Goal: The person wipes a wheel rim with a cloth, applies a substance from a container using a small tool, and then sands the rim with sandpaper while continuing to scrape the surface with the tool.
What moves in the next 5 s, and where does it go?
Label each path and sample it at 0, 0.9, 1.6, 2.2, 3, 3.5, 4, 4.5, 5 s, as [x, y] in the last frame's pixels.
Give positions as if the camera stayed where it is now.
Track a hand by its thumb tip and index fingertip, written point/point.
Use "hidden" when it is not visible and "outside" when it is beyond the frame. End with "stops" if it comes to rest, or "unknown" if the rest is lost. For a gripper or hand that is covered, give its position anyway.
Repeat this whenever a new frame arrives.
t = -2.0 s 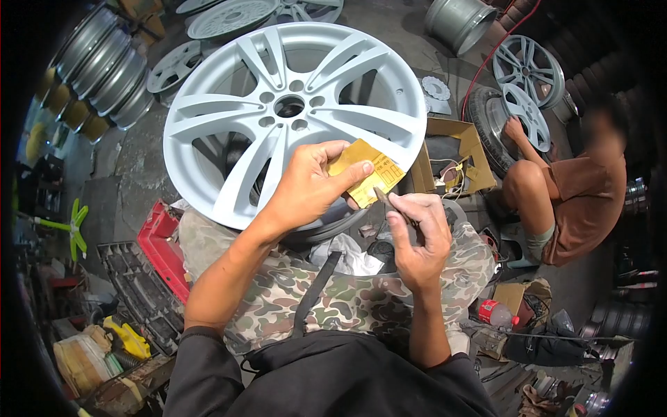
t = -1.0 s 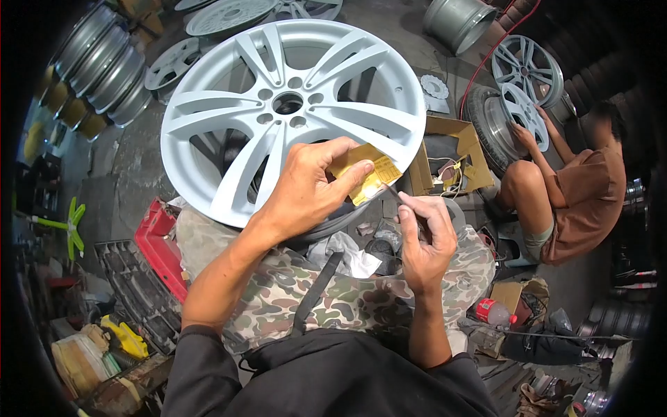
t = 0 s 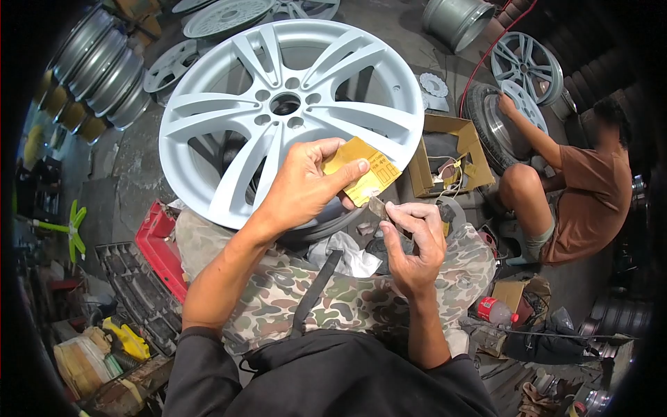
yellow card with putty: [365, 170] [369, 178] [364, 167] [368, 172] [358, 159] [282, 112] [295, 141] [326, 173] [330, 180]
small metal scraper blade: [380, 210] [395, 200] [380, 203] [389, 202] [376, 185] [444, 200] [387, 211] [354, 211] [355, 216]
left hand: [367, 166]/[370, 166] [369, 172]/[366, 161] [367, 162]/[369, 162] [365, 169]/[362, 159] [358, 154]/[364, 151] [281, 102]/[290, 99] [294, 131]/[297, 133] [327, 171]/[327, 170] [330, 175]/[319, 176]
right hand: [386, 224]/[393, 208] [401, 211]/[397, 199] [388, 219]/[393, 202] [395, 218]/[397, 204] [389, 205]/[391, 190] [445, 211]/[444, 204] [392, 221]/[394, 214] [367, 230]/[369, 215] [366, 227]/[365, 215]

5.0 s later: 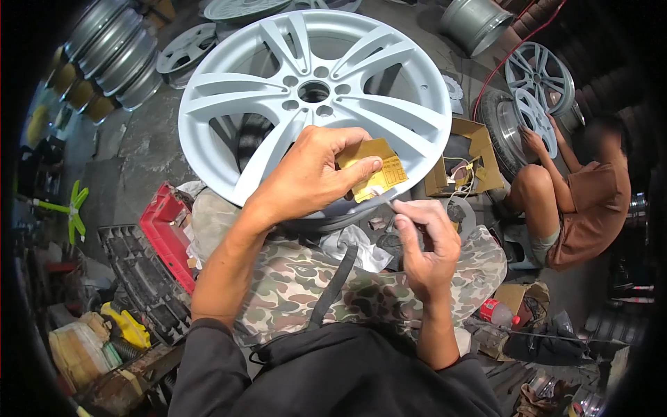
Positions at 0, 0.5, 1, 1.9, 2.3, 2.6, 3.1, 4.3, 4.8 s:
yellow card with putty: [373, 169] [377, 168] [376, 157] [333, 114] [336, 117] [338, 118] stops
small metal scraper blade: [393, 206] [383, 209] [392, 199] [371, 232] [356, 220] [353, 222] [359, 228] [366, 227] [350, 224]
left hand: [374, 163]/[360, 164] [381, 163]/[372, 157] [383, 151]/[385, 152] [336, 107]/[340, 107] [342, 110]/[344, 109] [342, 109]/[343, 106] [345, 110]/[344, 107] stops
right hand: [403, 218]/[403, 206] [396, 219]/[390, 209] [394, 219]/[403, 203] [370, 242]/[378, 225] [350, 225]/[364, 215] [346, 225]/[362, 219] [364, 239]/[375, 227] [361, 234]/[375, 221] [342, 228]/[357, 221]

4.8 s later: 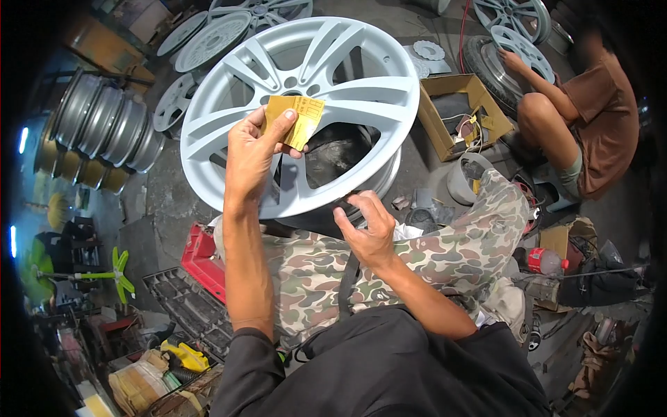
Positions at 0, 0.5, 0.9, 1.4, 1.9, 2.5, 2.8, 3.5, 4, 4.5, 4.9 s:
yellow card with putty: [294, 121] [293, 121] [291, 120] [255, 121] [188, 160] [198, 166] [186, 152] [204, 98] [208, 133] [230, 150] [235, 178]
small metal scraper blade: [346, 205] [350, 199] [348, 206] [429, 166] [422, 18] [365, 59] [367, 64] [384, 19] [365, 40] [353, 45] [384, 69]
large pale grey double-spoke wheel rim: [295, 100] [295, 100] [295, 100] [295, 100] [295, 100] [298, 101] [299, 97] [298, 93] [309, 117] stops
left hand: [293, 111]/[297, 111] [290, 111]/[295, 109] [288, 109]/[295, 108] [246, 113]/[255, 109] [180, 159]/[187, 153] [187, 171]/[184, 161] [180, 152]/[181, 141] [196, 92]/[198, 94] [200, 124]/[209, 121] [228, 143]/[232, 151] [235, 168]/[239, 176]
right hand: [340, 211]/[350, 200] [347, 209]/[357, 197] [345, 213]/[356, 201] [429, 176]/[427, 167] [431, 24]/[424, 33] [371, 62]/[379, 64] [370, 71]/[379, 74] [387, 23]/[396, 33] [369, 41]/[380, 42] [360, 48]/[368, 49] [386, 71]/[395, 77]

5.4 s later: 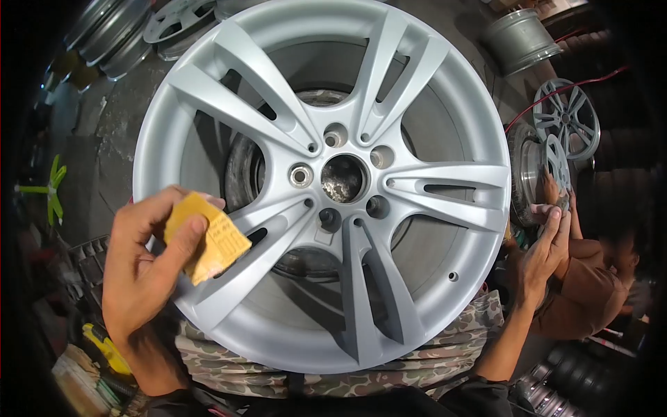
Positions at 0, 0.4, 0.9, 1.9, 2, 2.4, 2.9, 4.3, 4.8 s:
yellow card with putty: [206, 238] [185, 201] [159, 197] [134, 203] [131, 203] hidden hidden [119, 221] [112, 229]
small metal scraper blade: [542, 211] [552, 193] [553, 184] [533, 189] [532, 191] [543, 221] [547, 256] [530, 198] [523, 184]
left hand: [200, 220]/[198, 219] [173, 197]/[173, 181] [146, 187]/[151, 164] [121, 198]/[126, 172] [120, 198]/[125, 173] [326, 383]/[350, 378] outside [89, 225]/[81, 196] [80, 223]/[76, 208]
right hand: [554, 210]/[540, 207] [557, 197]/[543, 196] [547, 192]/[537, 191] [534, 205]/[531, 196] [533, 208]/[531, 200] [541, 236]/[539, 228] [545, 269]/[544, 260] [526, 213]/[525, 204] [519, 197]/[517, 185]

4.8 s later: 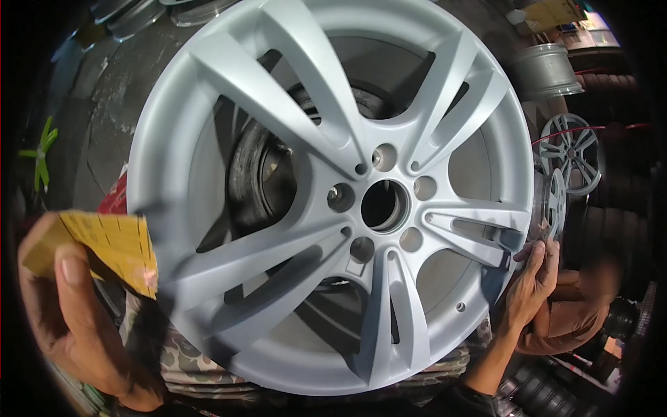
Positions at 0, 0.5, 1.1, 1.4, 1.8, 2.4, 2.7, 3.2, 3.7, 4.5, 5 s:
yellow card with putty: [104, 250] [171, 339] [419, 390] [423, 368] [416, 348] [421, 377] [420, 376] [406, 384] stops
small metal scraper blade: [543, 232] [553, 283] [514, 336] [497, 334] [496, 335] [433, 374] [425, 383] [408, 396] [451, 363] [460, 358] [444, 365]
left hand: [61, 249]/[55, 219] [123, 360]/[102, 311] [421, 401]/[434, 380] [425, 375]/[434, 356] [425, 357]/[426, 327] [432, 375]/[425, 363] [431, 378]/[424, 362] [414, 387]/[410, 374] [426, 387]/[418, 373] stops
right hand: [538, 244]/[537, 231] [547, 295]/[548, 286] [515, 342]/[514, 333] [493, 344]/[497, 334] [491, 345]/[495, 335] [429, 378]/[445, 370] [417, 387]/[435, 382] [404, 398]/[421, 394] [441, 374]/[452, 364] [457, 365]/[467, 357] [440, 370]/[452, 364]

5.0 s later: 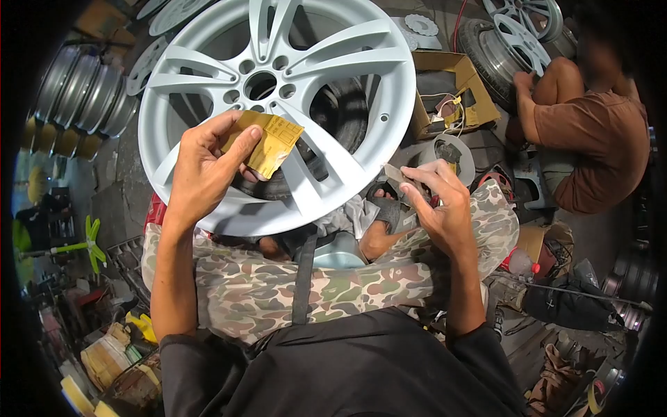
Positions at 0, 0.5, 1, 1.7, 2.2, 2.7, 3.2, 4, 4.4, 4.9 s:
yellow card with putty: [266, 143] [262, 142] [263, 143] [240, 132] [200, 125] [189, 124] [205, 111] [199, 110] [123, 156] [189, 211]
small metal scraper blade: [399, 176] [405, 163] [407, 147] [399, 163] [380, 191] [397, 178] [412, 135] [422, 141] [404, 24] [365, 36]
left hand: [259, 131]/[262, 132] [256, 129]/[260, 130] [256, 129]/[259, 130] [233, 118]/[241, 118] [191, 115]/[201, 107] [177, 114]/[187, 112] [198, 100]/[205, 101] [192, 99]/[200, 101] [114, 152]/[122, 149] [185, 198]/[196, 197]
right hand: [404, 189]/[407, 169] [415, 180]/[418, 162] [414, 162]/[416, 147] [410, 175]/[411, 160] [387, 205]/[390, 187] [408, 192]/[410, 171] [419, 149]/[421, 135] [441, 148]/[436, 137] [417, 29]/[415, 33] [372, 35]/[378, 36]

